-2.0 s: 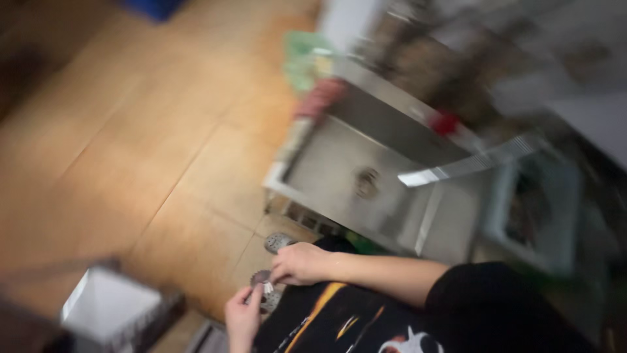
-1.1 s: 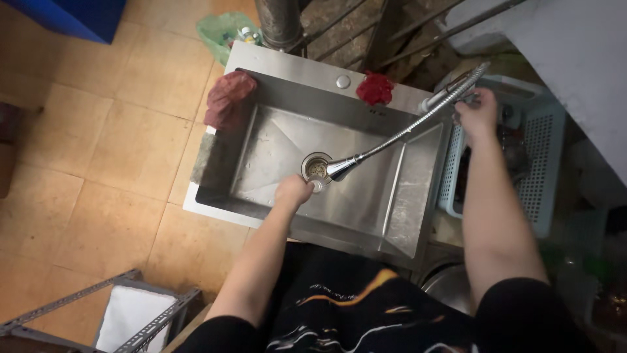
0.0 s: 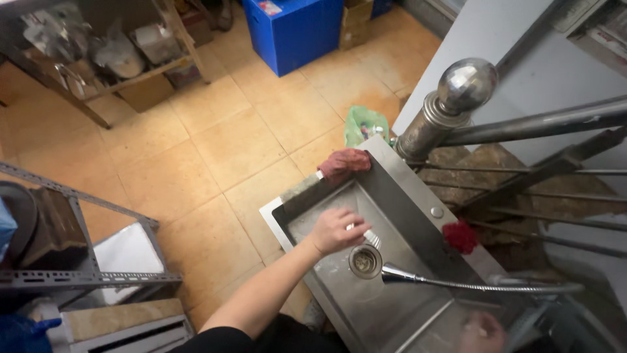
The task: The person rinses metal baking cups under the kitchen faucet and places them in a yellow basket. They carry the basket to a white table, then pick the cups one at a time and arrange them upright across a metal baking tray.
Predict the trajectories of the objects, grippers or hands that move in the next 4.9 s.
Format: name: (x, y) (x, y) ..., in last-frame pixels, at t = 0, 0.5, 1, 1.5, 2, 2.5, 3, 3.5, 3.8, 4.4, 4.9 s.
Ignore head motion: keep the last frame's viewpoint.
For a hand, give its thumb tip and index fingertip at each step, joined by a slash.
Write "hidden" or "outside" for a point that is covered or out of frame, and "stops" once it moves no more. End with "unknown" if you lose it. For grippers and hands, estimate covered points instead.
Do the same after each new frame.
yellow plastic basket: hidden hidden outside outside outside outside outside outside outside outside (197, 273)
fluted metal baking cup: (370, 237) (348, 253) outside outside hidden hidden hidden hidden hidden hidden hidden
fluted metal baking cup: hidden (370, 298) (246, 259) outside hidden hidden hidden hidden hidden hidden hidden
left hand: (361, 239)/(367, 227) (342, 249)/(341, 248) (178, 288)/(184, 281) outside outside outside outside outside outside outside outside/(126, 348)
right hand: (478, 298)/(488, 302) (365, 285)/(367, 277) (240, 256)/(237, 252) outside outside outside outside outside outside outside (252, 261)/(240, 251)

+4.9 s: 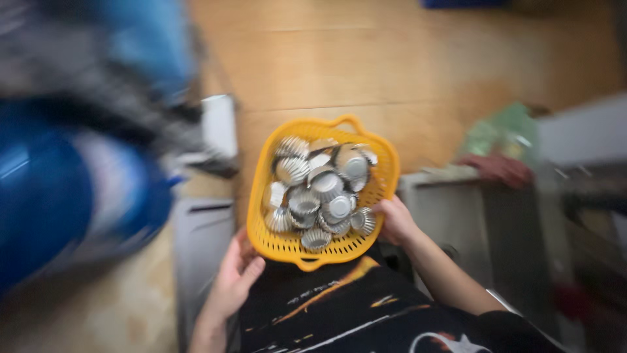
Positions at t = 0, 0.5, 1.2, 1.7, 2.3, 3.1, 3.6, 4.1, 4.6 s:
yellow plastic basket: (323, 193) (484, 261) (606, 296) outside (561, 282) (509, 349) (496, 315) (480, 300) (493, 285)
fluted metal baking cup: hidden hidden hidden (572, 319) hidden hidden hidden (447, 218) hidden
left hand: (260, 258)/(249, 228) (463, 231)/(487, 218) (574, 331)/outside (606, 330)/outside (591, 291)/(624, 272) (388, 218)/(385, 211) (392, 230)/(381, 223) (449, 218)/(453, 216) (496, 324)/(555, 312)
right hand: (375, 209)/(362, 192) (468, 309)/(477, 302) (617, 351)/outside outside (577, 344)/(583, 331) outside outside outside/(493, 349) (507, 339)/(518, 332)

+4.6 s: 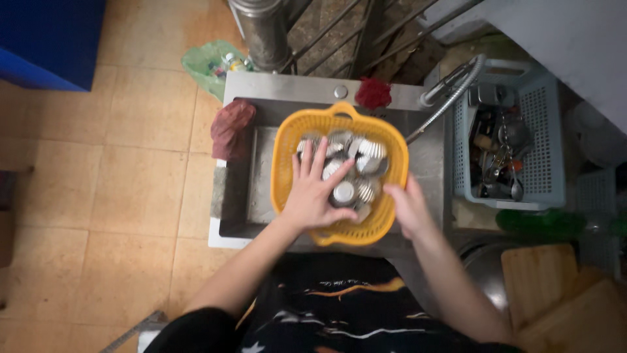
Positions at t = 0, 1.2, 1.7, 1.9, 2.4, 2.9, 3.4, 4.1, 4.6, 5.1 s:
yellow plastic basket: (340, 175) (340, 117) (337, 113) (331, 118) (298, 167) (294, 169) (302, 130) (313, 112) (302, 110) (252, 186)
left hand: (359, 216)/(353, 159) (379, 137)/(343, 97) (366, 137)/(338, 91) (349, 155)/(327, 103) (251, 200)/(250, 161) (287, 209)/(244, 161) (314, 184)/(257, 114) (331, 171)/(265, 93) (324, 162)/(253, 93) (221, 234)/(212, 195)
right hand: (387, 184)/(387, 164) (379, 96)/(368, 43) (384, 86)/(372, 60) (390, 102)/(378, 92) (348, 138)/(340, 129) (305, 200)/(311, 141) (295, 158)/(315, 115) (320, 125)/(283, 116) (300, 130)/(267, 115) (276, 189)/(265, 154)

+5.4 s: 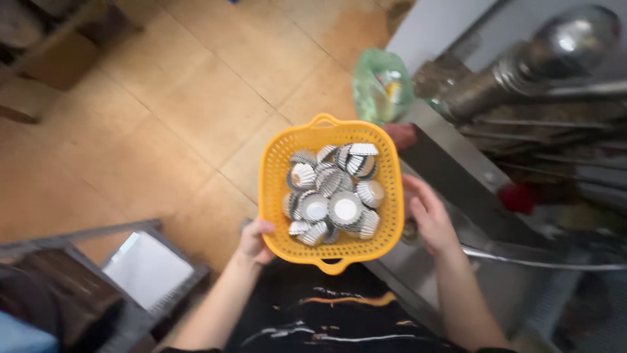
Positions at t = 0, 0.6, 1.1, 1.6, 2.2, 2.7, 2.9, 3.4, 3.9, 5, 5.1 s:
yellow plastic basket: (331, 193) (41, 88) outside outside outside outside outside outside outside outside outside
left hand: (273, 229)/(292, 202) (116, 144)/(118, 135) (23, 182)/(31, 191) outside outside outside outside outside outside outside outside
right hand: (413, 201)/(404, 180) (234, 129)/(231, 127) (57, 15)/(56, 16) outside outside outside outside outside outside outside outside

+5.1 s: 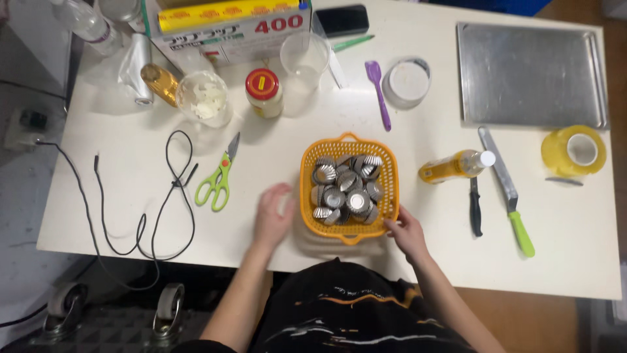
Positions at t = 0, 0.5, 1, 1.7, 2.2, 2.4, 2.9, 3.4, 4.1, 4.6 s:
yellow plastic basket: (349, 188) (344, 221) stops
left hand: (293, 201)/(288, 188) (330, 232)/(330, 204) (330, 233)/(328, 227) (343, 227)/(338, 207) (332, 214)/(333, 202) (322, 203)/(323, 188) (330, 236)/(326, 213) (315, 233)/(317, 231) (322, 229)/(322, 212) (331, 230)/(329, 219)
right hand: (385, 219)/(387, 201) (352, 223)/(359, 192) (354, 221)/(355, 214) (349, 233)/(355, 208) (361, 208)/(359, 197) (356, 206)/(362, 186) (350, 232)/(356, 207) (360, 214)/(367, 200) (343, 221)/(341, 204) (354, 212)/(355, 207)

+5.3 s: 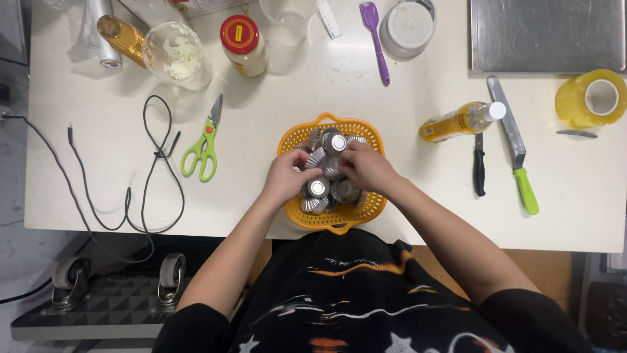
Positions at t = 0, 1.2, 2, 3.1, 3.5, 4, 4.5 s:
left hand: (321, 172)/(312, 163) (329, 175)/(324, 155) (312, 184)/(314, 153) (320, 199)/(318, 182) (320, 198)/(319, 181) (325, 201)/(324, 185) (330, 211)/(327, 191)
right hand: (341, 171)/(344, 169) (366, 156)/(356, 161) (378, 149)/(379, 133) (348, 210)/(357, 188) (342, 209)/(349, 184) (344, 188)/(345, 182) (341, 193)/(339, 180)

